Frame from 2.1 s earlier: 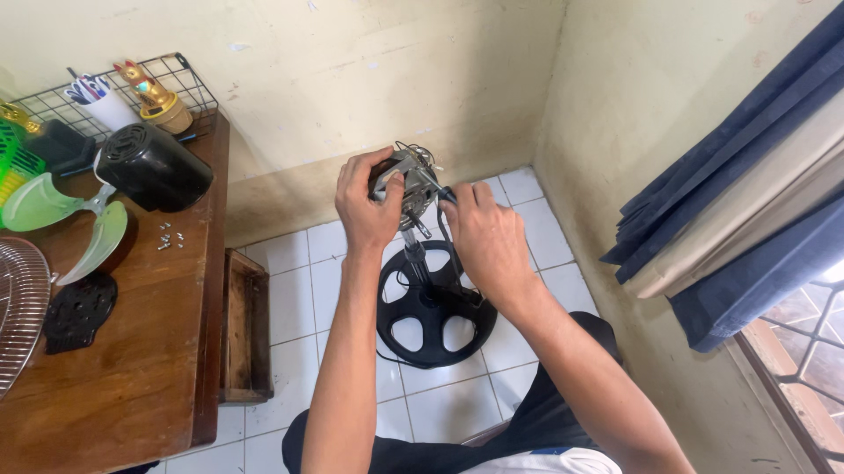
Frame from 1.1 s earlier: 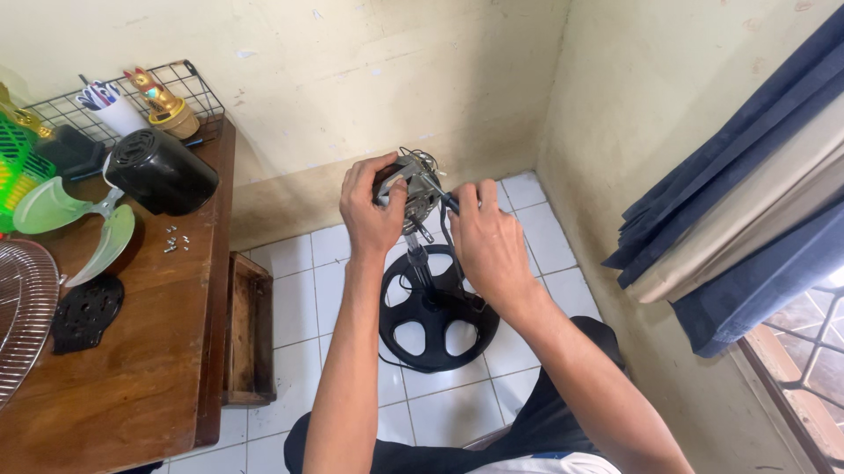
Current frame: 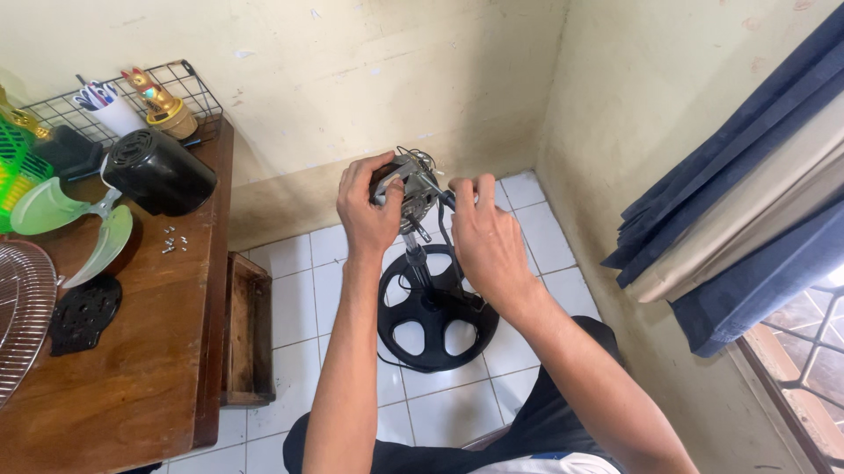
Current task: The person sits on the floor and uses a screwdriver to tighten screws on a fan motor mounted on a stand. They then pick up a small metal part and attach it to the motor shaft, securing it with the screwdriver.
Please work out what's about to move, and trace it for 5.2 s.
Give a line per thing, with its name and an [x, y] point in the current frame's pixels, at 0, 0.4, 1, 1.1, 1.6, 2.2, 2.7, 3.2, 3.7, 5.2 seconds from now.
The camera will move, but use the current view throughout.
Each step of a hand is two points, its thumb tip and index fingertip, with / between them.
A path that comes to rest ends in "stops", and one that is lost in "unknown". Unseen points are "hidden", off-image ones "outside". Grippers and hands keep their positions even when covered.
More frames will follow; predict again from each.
black-handled screwdriver: [444, 196] [443, 193] [443, 196] [444, 193] [440, 197] [438, 195] [440, 196] [443, 197] [447, 202] [447, 214]
left hand: [394, 182]/[390, 158] [394, 182]/[391, 157] [394, 180]/[390, 157] [394, 181]/[390, 157] [393, 179]/[390, 155] [392, 182]/[389, 156] [393, 182]/[390, 157] [393, 180]/[390, 156] [393, 170]/[403, 154] [396, 180]/[413, 170]
right hand: [457, 212]/[459, 190] [443, 207]/[461, 205] [441, 211]/[457, 203] [443, 207]/[458, 204] [439, 213]/[452, 204] [438, 210]/[453, 199] [446, 212]/[453, 195] [446, 218]/[456, 192] [447, 223]/[457, 198] [451, 238]/[464, 208]

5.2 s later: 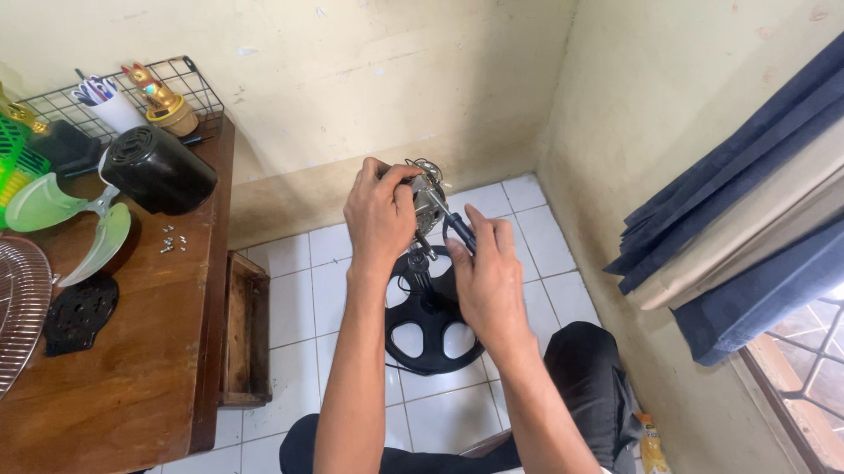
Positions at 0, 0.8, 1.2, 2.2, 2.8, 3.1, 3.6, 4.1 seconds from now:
black-handled screwdriver: [452, 220] [444, 210] [451, 215] [447, 212] [449, 208] [446, 210] [451, 213] [439, 206]
right hand: [455, 244]/[470, 213] [450, 227]/[447, 198] [456, 239]/[441, 195] [460, 242]/[438, 191] [457, 221]/[452, 195] [459, 243]/[439, 196] [458, 223]/[455, 187] [444, 226]/[434, 189]

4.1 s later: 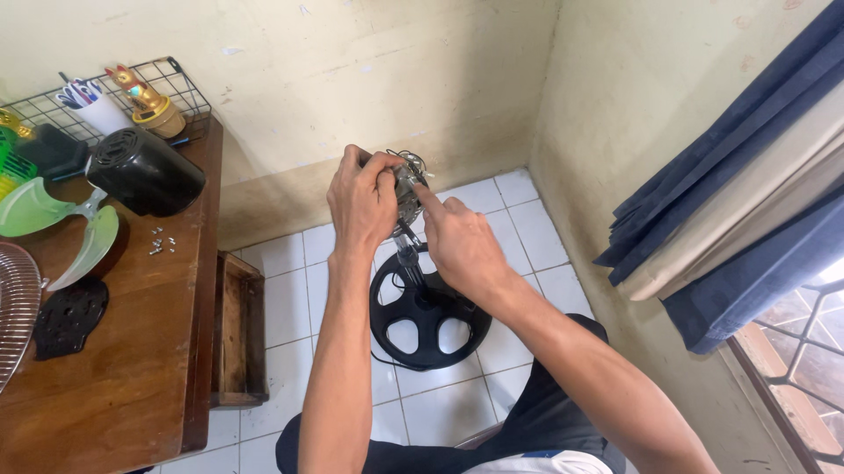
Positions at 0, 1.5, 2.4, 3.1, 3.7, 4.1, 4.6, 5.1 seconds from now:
black-handled screwdriver: [423, 198] [429, 202] [420, 198] [433, 208] [413, 157] [420, 159] [427, 160] [426, 170]
metal fan motor on stand: [400, 191] [395, 190] [397, 190] [394, 193] [388, 189] [378, 187] [385, 183] [379, 176]
left hand: [386, 170]/[399, 163] [377, 171]/[394, 165] [379, 174]/[398, 161] [372, 172]/[396, 164] [350, 165]/[365, 131] [326, 178]/[342, 151] [355, 189]/[345, 158] [360, 206]/[335, 176]
right hand: [429, 217]/[419, 180] [430, 214]/[415, 190] [428, 211]/[417, 177] [428, 211]/[417, 183] [387, 193]/[404, 150] [391, 186]/[417, 168] [396, 181]/[421, 168] [403, 198]/[416, 169]

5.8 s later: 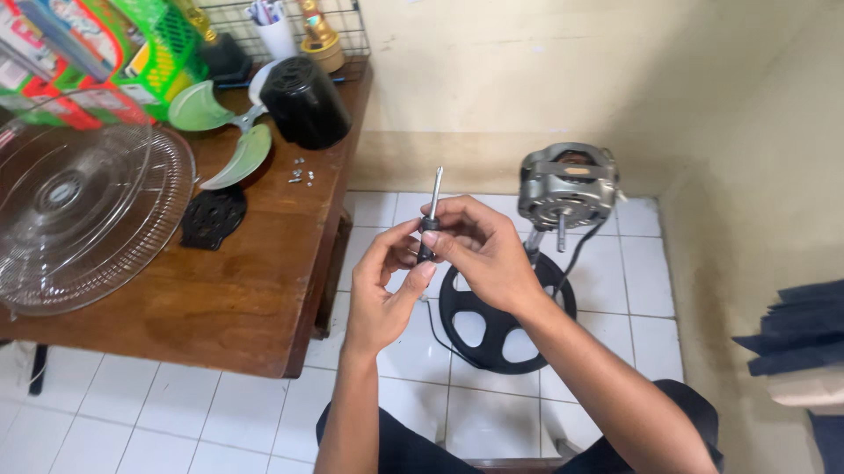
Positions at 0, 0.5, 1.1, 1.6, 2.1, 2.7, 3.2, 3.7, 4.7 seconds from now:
black-handled screwdriver: [431, 219] [316, 200] stops
small silver bolt: [294, 180] [294, 180] [294, 180] [294, 180] [294, 180] [325, 159] [336, 169] [534, 261] [597, 328]
left hand: [432, 267]/[420, 225] [317, 230]/[298, 203] [305, 228]/[296, 214] [306, 225]/[300, 214] [314, 224]/[297, 209] [317, 224]/[292, 208] [313, 225]/[285, 209] [374, 217]/[360, 207] [584, 327]/[581, 319]
right hand: [431, 238]/[424, 215] [322, 198]/[323, 186] [320, 198]/[322, 202] [326, 196]/[326, 198] [336, 169]/[335, 162] [330, 163]/[331, 155] [347, 174]/[347, 170] [536, 262]/[531, 255] [633, 333]/[610, 314]

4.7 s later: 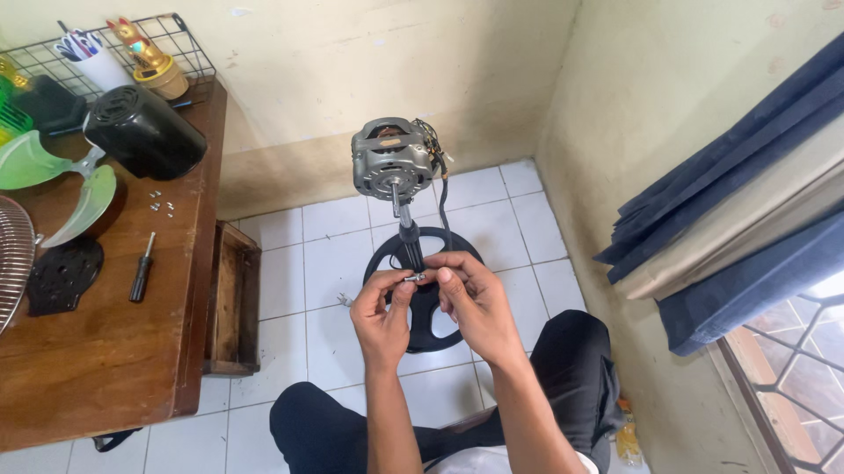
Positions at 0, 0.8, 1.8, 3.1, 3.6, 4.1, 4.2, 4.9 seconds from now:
left hand: [411, 281]/[411, 274] [394, 276]/[404, 298] [416, 285]/[420, 291] [417, 284]/[418, 290] [420, 286]/[420, 286] [414, 281]/[416, 287] [415, 281]/[417, 288] [415, 286]/[414, 280]
right hand: [441, 271]/[428, 262] [414, 286]/[410, 279] [427, 285]/[424, 281] [425, 285]/[424, 282] [428, 285]/[426, 277] [427, 278]/[424, 268] [424, 279]/[423, 280] [427, 284]/[426, 274]

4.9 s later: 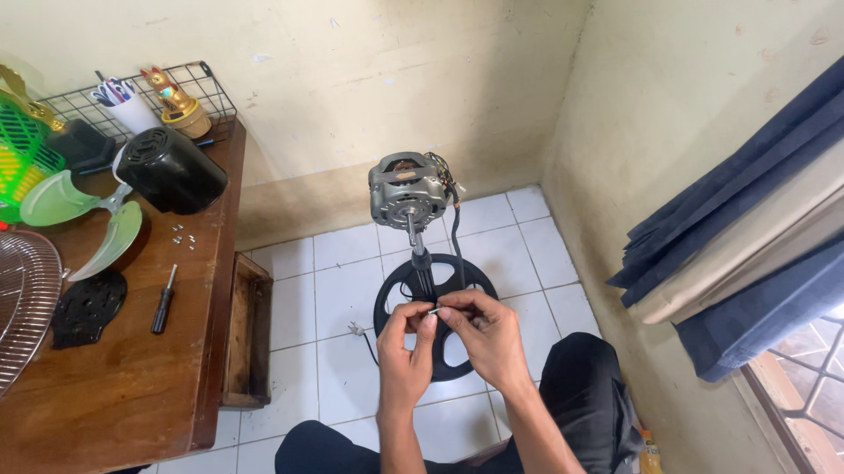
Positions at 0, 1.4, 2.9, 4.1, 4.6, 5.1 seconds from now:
left hand: [431, 315]/[430, 309] [422, 313]/[428, 330] [418, 311]/[424, 331] [422, 313]/[426, 333] [426, 317]/[427, 323] [429, 320]/[426, 318]
right hand: [443, 312]/[441, 302] [437, 323]/[434, 314] stops

